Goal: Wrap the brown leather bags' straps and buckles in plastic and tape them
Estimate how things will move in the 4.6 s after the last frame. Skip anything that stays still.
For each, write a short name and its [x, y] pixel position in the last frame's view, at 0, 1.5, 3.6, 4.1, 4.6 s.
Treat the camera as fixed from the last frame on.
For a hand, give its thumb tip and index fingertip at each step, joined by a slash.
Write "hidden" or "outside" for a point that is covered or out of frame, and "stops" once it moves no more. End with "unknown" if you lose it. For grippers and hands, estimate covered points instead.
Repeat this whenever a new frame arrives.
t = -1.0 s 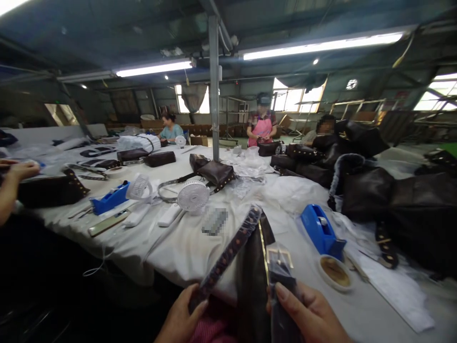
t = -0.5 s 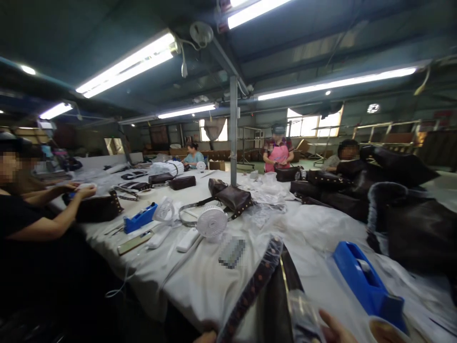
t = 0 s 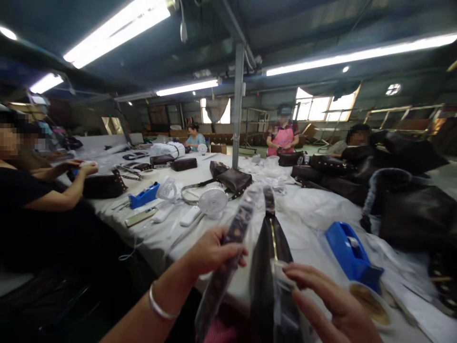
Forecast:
brown leather bag with plastic-wrapped studded strap: [271, 272] [293, 284] [281, 279] [248, 273] [271, 267]
left hand: [247, 252]/[245, 253] [274, 275]/[266, 257] unknown
right hand: [296, 302]/[286, 282] [263, 241]/[261, 251] [268, 181]/[267, 178] [263, 203]/[248, 213] [256, 253]/[257, 269]

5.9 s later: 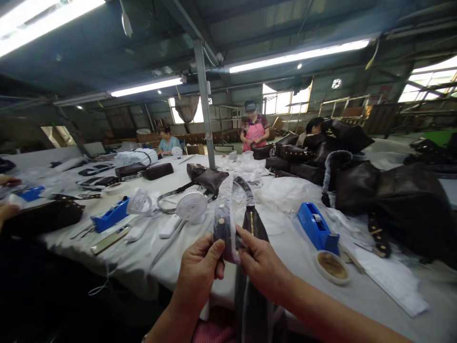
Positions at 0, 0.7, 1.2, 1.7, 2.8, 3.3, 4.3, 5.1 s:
brown leather bag with plastic-wrapped studded strap: [253, 276] [257, 282] [252, 272] [247, 273] [249, 279] [246, 282] [245, 277] [250, 270]
left hand: [224, 241]/[227, 245] [237, 257]/[237, 253] [235, 254]/[237, 250] [223, 266]/[230, 271] [228, 262]/[230, 264] [234, 278]/[238, 274] [230, 250]/[231, 258] [236, 232]/[232, 244]
right hand: [241, 253]/[227, 227] [246, 255]/[235, 256] [237, 251]/[236, 251] [234, 266]/[240, 278] [234, 275]/[230, 278] [230, 269]/[232, 272] [237, 265]/[236, 272] [242, 254]/[241, 257]

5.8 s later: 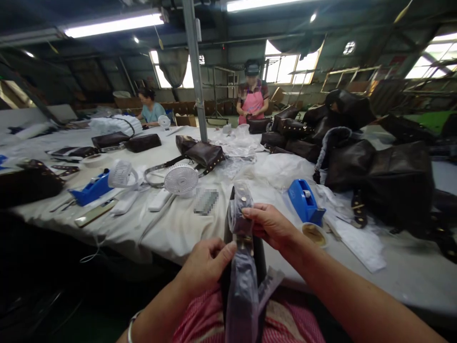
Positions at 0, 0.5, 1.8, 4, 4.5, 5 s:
brown leather bag with plastic-wrapped studded strap: [244, 267] [243, 253] [217, 256] hidden hidden hidden
brown and white paper strip: hidden hidden hidden hidden [339, 223] [351, 229]
left hand: [239, 246]/[232, 259] [223, 247]/[228, 249] [224, 283]/[224, 280] unknown
right hand: [240, 212]/[247, 217] [246, 213]/[253, 220] [230, 268]/[235, 269] [341, 233]/[343, 230] [344, 235]/[348, 238] [358, 241]/[359, 252]

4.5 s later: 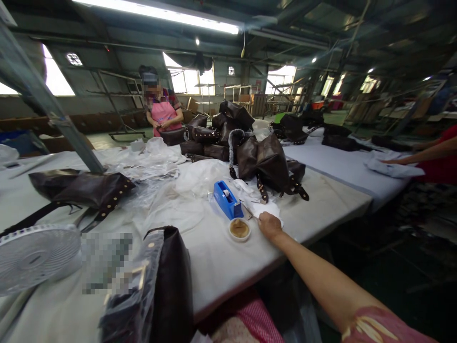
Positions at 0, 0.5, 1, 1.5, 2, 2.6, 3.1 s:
brown and white paper strip: [253, 212] [257, 216] [211, 258] [191, 285] [138, 342] outside outside
right hand: [258, 221]/[261, 221] [263, 225]/[266, 233] [218, 271]/[223, 266] [192, 290]/[195, 295] [163, 331]/outside outside outside

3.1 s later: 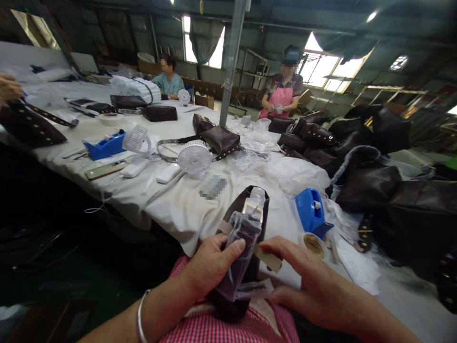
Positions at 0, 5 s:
right hand: [270, 278]/[255, 249] [332, 226]/[332, 228]

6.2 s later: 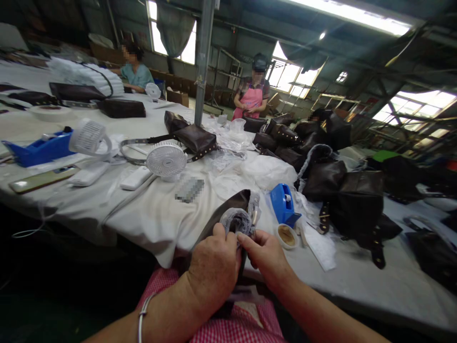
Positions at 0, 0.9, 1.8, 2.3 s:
brown and white paper strip: hidden [231, 234] [226, 226] [217, 220]
left hand: [235, 245]/[230, 248] [229, 237]/[231, 241] [225, 232]/[221, 230] [220, 235]/[226, 211]
right hand: [237, 234]/[246, 248] [235, 234]/[241, 246] [239, 231]/[234, 241] [248, 231]/[240, 229]

